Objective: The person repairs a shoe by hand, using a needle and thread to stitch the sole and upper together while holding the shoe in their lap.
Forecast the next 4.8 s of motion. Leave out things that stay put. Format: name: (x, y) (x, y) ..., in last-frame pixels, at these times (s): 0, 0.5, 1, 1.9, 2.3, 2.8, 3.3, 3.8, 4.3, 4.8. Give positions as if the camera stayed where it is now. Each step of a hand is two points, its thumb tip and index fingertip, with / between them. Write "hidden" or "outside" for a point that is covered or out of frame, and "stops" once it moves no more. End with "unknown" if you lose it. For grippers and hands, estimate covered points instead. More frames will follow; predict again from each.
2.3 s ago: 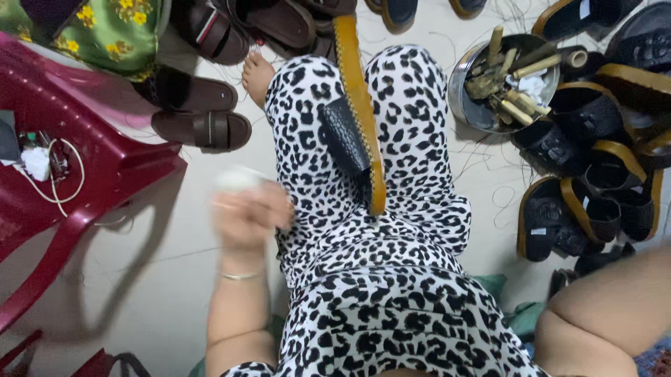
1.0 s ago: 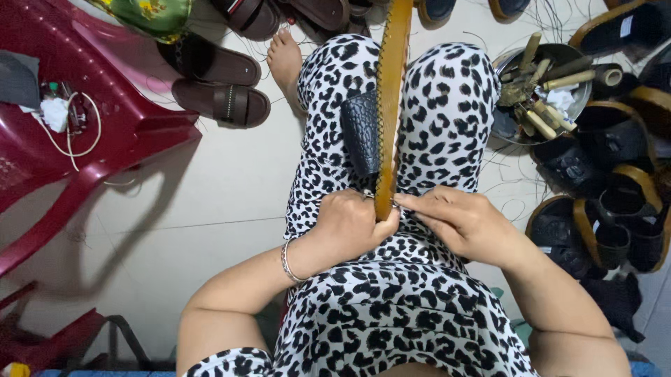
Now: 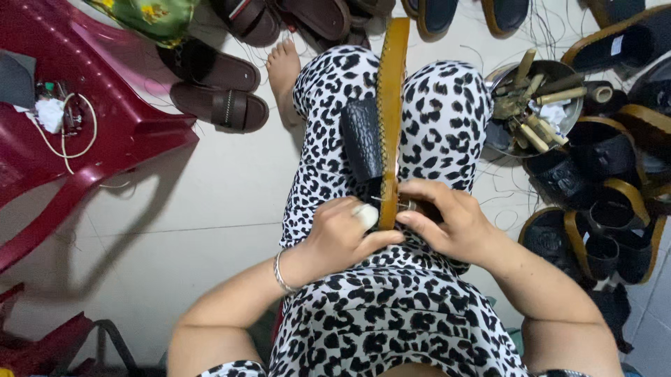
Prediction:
wooden-handled stitching awl: (421, 208) (410, 206) (407, 206) (408, 203) (406, 202) (408, 201) (408, 202) (411, 207) (436, 216) (427, 186)
left hand: (396, 235)/(372, 227) (349, 233)/(354, 234) (340, 192)/(341, 177) (380, 223)/(377, 205) (330, 209)/(339, 218) (331, 231)/(333, 227) (367, 193)/(367, 174) (379, 214)/(380, 198) (390, 210)/(375, 167) (401, 192)/(378, 139)
right hand: (401, 215)/(401, 191) (403, 213)/(395, 193) (402, 210)/(392, 188) (401, 207)/(391, 183) (402, 207)/(391, 182) (403, 206)/(393, 181) (403, 207)/(392, 181) (415, 215)/(396, 191) (437, 225)/(421, 186) (434, 187)/(417, 172)

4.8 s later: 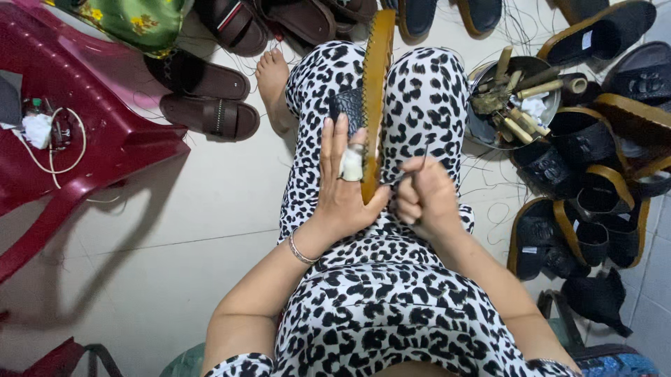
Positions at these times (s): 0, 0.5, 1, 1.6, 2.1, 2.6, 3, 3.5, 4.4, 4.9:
black slide sandal with tan sole: (367, 107) (372, 107) (379, 99) (380, 104) (383, 102) (379, 100) (383, 98) (387, 90) (370, 78) (380, 73)
wooden-handled stitching awl: (417, 176) (543, 251) (501, 228) (458, 205) (498, 210) (537, 214) (415, 203) (543, 161) (521, 135) (502, 133)
left hand: (392, 183)/(366, 130) (397, 185)/(362, 131) (401, 178)/(368, 124) (405, 176)/(388, 132) (411, 189)/(397, 135) (409, 181)/(402, 179) (413, 195)/(412, 165) (422, 178)/(406, 179) (427, 163)/(412, 156) (439, 156)/(422, 151)
right hand: (424, 176)/(406, 163) (572, 240)/(544, 247) (576, 192)/(561, 172) (472, 190)/(440, 206) (535, 232)/(517, 264) (508, 190)/(522, 171) (405, 210)/(402, 191) (562, 113)/(549, 99) (536, 111)/(531, 106) (476, 124)/(481, 123)

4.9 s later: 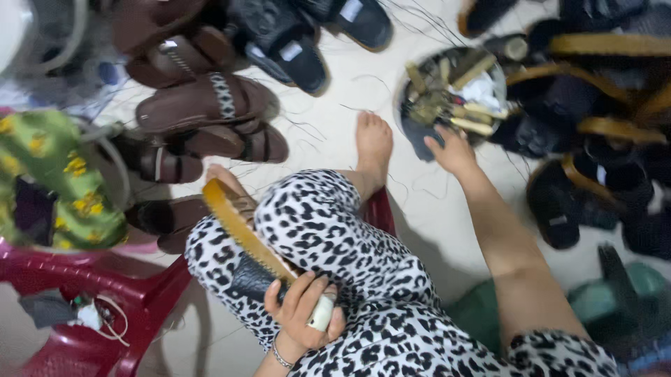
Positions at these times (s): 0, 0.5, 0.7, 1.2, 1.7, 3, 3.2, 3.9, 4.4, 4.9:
black slide sandal with tan sole: (255, 253) (249, 264) (236, 280) (250, 299) (283, 256) (282, 246) (284, 246) (278, 254) (275, 260) (246, 285)
wooden-handled stitching awl: (456, 144) (437, 147) (401, 168) hidden hidden hidden hidden hidden hidden hidden
red-handled thread snips: hidden hidden hidden hidden hidden (96, 284) (96, 284) (96, 284) (86, 307) (92, 316)
left hand: (338, 311)/(332, 292) (331, 325)/(325, 313) (325, 336)/(320, 317) (236, 329)/(211, 315) (115, 283)/(109, 278) (124, 291)/(120, 291) (125, 286)/(120, 288) (117, 285)/(105, 293) (89, 313)/(87, 312) (71, 324)/(77, 316)
right hand: (427, 141)/(437, 130) (427, 154)/(433, 140) (392, 171)/(390, 155) (350, 248)/(343, 235) (341, 231)/(336, 227) (340, 219)/(342, 214) (342, 217)/(343, 211) (339, 222)/(335, 219) (333, 226)/(329, 222) (325, 255)/(321, 241)

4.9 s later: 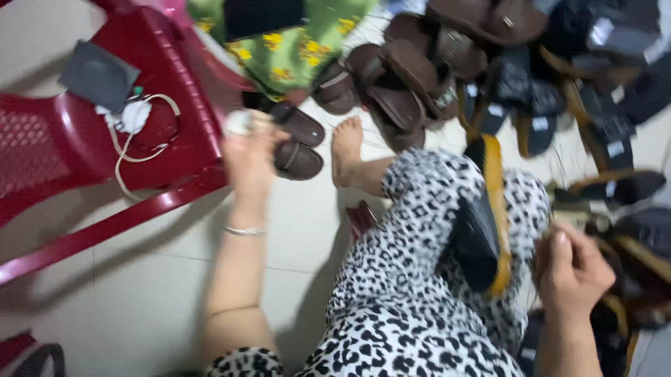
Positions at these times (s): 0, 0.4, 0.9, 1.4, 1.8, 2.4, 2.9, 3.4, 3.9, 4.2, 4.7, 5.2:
black slide sandal with tan sole: (482, 215) (482, 215) (494, 199) (485, 285) (464, 274) (465, 281) (460, 280) (495, 285) (505, 276) stops
wooden-handled stitching awl: hidden (552, 301) (553, 325) (534, 321) (543, 308) (527, 296) (550, 301) (539, 341) (562, 252) hidden hidden hidden
red-handled thread snips: (267, 131) (638, 280) (595, 285) (562, 284) (534, 294) (516, 281) (530, 278) (527, 307) (544, 233) (543, 224) (536, 211) (526, 211)
left hand: (260, 120)/(261, 120) (546, 285)/(553, 269) (492, 265)/(500, 272) (542, 299)/(525, 316) (524, 244)/(523, 262) (535, 258)/(531, 275) (407, 277)/(378, 274) (530, 221)/(491, 225) (521, 171)/(520, 190) (513, 167)/(515, 188) (516, 171)/(515, 197) (515, 178)/(510, 204)
right hand: (558, 231)/(553, 222) (598, 281)/(630, 241) (581, 296)/(585, 273) (551, 292)/(561, 262) (527, 296)/(537, 279) (510, 280)/(520, 277) (529, 286)/(535, 272) (539, 310)/(529, 296) (537, 238)/(556, 230) (539, 228)/(557, 220) (537, 222)/(552, 212) (531, 222)/(546, 215)

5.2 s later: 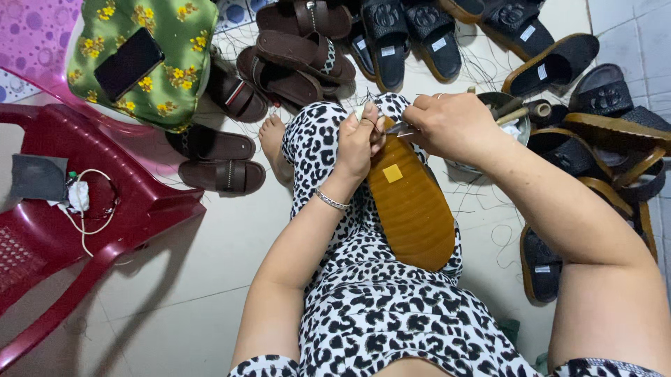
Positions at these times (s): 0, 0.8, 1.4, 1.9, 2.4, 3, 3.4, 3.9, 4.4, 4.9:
black slide sandal with tan sole: (410, 197) (406, 195) (392, 188) (500, 100) (573, 41) stops
black slide sandal with tan sole: (551, 65) (551, 65) (551, 65) (551, 65) (551, 65) (547, 87) (594, 23) (370, 164) (373, 206) (381, 196)
wooden-handled stitching awl: hidden hidden (459, 223) (491, 151) (510, 108) (543, 96) (551, 80) (429, 169) (462, 214) (451, 216)
red-handled thread snips: (402, 128) (387, 135) (456, 216) (616, 29) (561, 73) (574, 105) (594, 70) (423, 162) (473, 161) (452, 161)
left hand: (371, 102)/(382, 127) (334, 113)/(348, 139) (163, 265)/(146, 275) (328, 164)/(307, 140) (351, 142)/(332, 115) (350, 142)/(326, 116) (346, 145)/(321, 118) (323, 201)/(320, 175) (309, 264)/(335, 229) (395, 221)/(413, 216)
right hand: (408, 136)/(414, 123) (395, 139)/(396, 128) (441, 227)/(447, 222) (609, 38)/(629, 35) (547, 72)/(549, 75) (577, 97)/(572, 92) (594, 64)/(584, 65) (415, 158)/(404, 165) (467, 165)/(460, 153) (465, 164)/(440, 165)

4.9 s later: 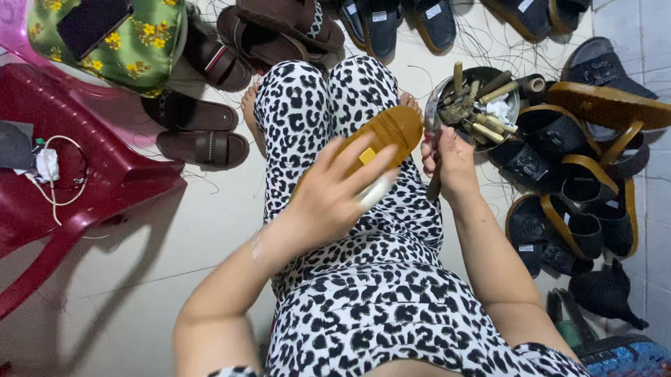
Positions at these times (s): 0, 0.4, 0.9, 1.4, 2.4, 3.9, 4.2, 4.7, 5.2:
black slide sandal with tan sole: (362, 157) (363, 173) (352, 166) (356, 174) (360, 169) (358, 171) (534, 59) outside outside
wooden-handled stitching awl: (434, 182) (448, 173) (431, 170) hidden hidden (450, 172) (487, 125) (525, 77) (490, 48)
red-handled thread snips: (437, 126) (436, 161) (419, 157) (408, 170) (308, 196) (433, 129) outside (561, 23) (514, 8)
left hand: (374, 181)/(393, 174) (385, 149)/(372, 133) (427, 186)/(399, 192) (342, 229)/(311, 166) (302, 206)/(286, 228) (290, 161)/(268, 137) (322, 152)/(300, 126) (329, 129)/(302, 98) (326, 127)/(294, 93)
right hand: (450, 128)/(425, 130) (425, 165)/(436, 148) (416, 161)/(427, 153) (402, 178)/(402, 162) (314, 200)/(314, 190) (417, 136)/(413, 125) (612, 55)/(632, 26) (552, 23)/(560, 14) (508, 8)/(503, 9)

